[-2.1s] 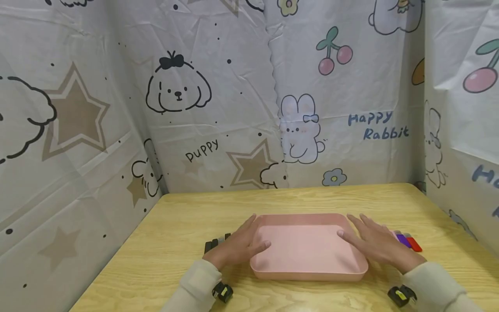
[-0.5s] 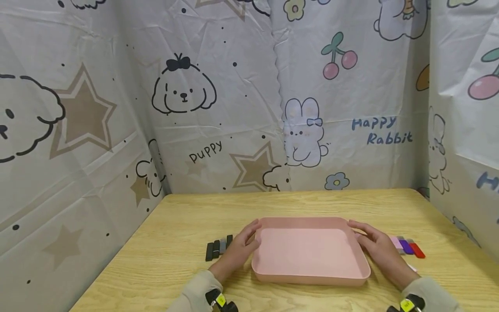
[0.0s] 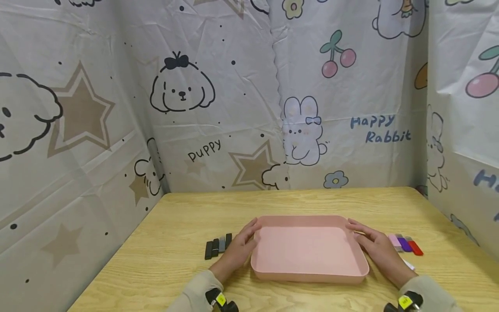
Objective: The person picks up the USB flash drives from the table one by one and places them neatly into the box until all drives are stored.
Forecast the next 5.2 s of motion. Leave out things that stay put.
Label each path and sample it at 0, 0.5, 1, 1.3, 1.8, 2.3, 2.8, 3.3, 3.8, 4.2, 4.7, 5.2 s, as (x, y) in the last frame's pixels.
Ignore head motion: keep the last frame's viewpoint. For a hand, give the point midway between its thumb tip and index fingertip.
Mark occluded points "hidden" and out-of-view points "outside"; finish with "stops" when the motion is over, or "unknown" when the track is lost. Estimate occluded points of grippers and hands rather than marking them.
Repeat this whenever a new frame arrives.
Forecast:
gray USB drive with silver plug: hidden hidden hidden hidden (232, 256) (232, 256) (235, 247) (236, 246) (238, 249) (239, 248) (240, 244) (241, 238)
left hand: (254, 227) (254, 227) (255, 228) (253, 225) (243, 222) (236, 232) (232, 242) (230, 248) (231, 249) (233, 247) (233, 244) (237, 236)

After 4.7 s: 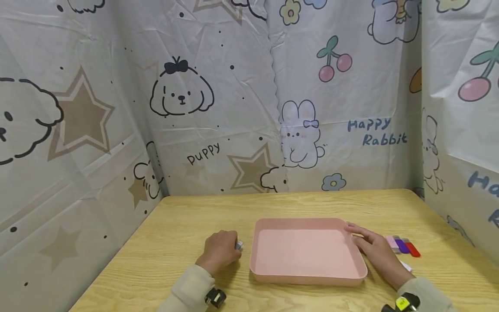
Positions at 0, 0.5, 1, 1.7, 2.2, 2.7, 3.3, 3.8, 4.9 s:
gray USB drive with silver plug: (239, 246) (240, 240) (244, 235) (253, 235) (266, 245) (270, 255) (271, 261) (271, 259) (272, 263)
left hand: (232, 247) (236, 239) (240, 233) (254, 229) (266, 241) (269, 253) (271, 260) (272, 257) (271, 262)

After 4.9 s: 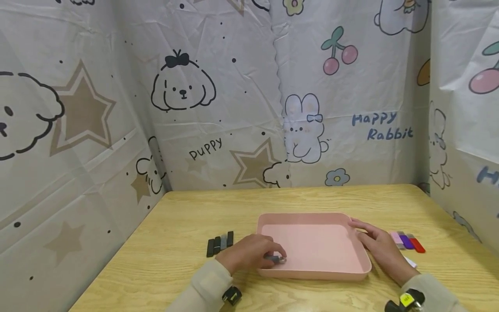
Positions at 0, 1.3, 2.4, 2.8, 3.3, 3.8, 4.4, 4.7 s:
left hand: (274, 258) (274, 256) (272, 252) (265, 239) (249, 224) (240, 224) (231, 229) (229, 233)

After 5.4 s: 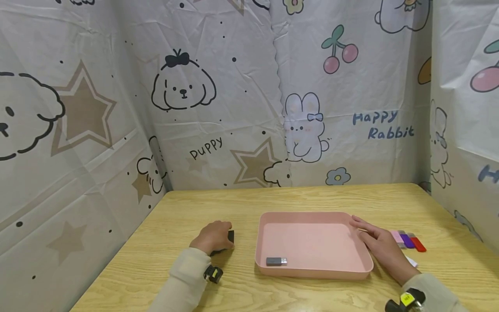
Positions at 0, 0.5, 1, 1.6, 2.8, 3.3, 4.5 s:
black capped USB drive: (231, 237) (232, 237) (235, 240) (243, 234) (245, 228) (248, 227) (270, 226)
left hand: (229, 235) (229, 236) (232, 239) (240, 233) (242, 226) (246, 224) (267, 225)

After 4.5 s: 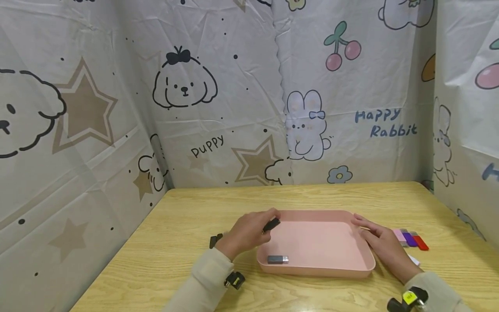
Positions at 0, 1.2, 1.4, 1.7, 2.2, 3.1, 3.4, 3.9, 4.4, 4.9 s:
black capped USB drive: (271, 224) (274, 235) (275, 237) (278, 241) (279, 244) (278, 248) stops
left hand: (268, 223) (268, 235) (269, 236) (272, 240) (273, 243) stops

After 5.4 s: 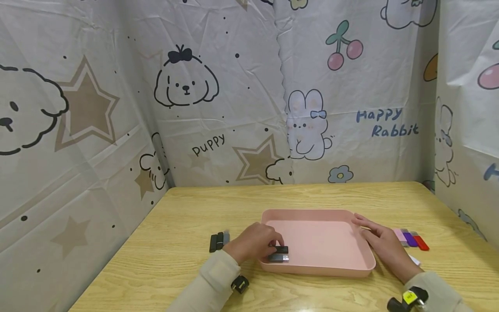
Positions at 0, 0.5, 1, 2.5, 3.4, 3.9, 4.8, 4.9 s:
left hand: (273, 244) (273, 244) (272, 243) (269, 237) (241, 218) (233, 224) stops

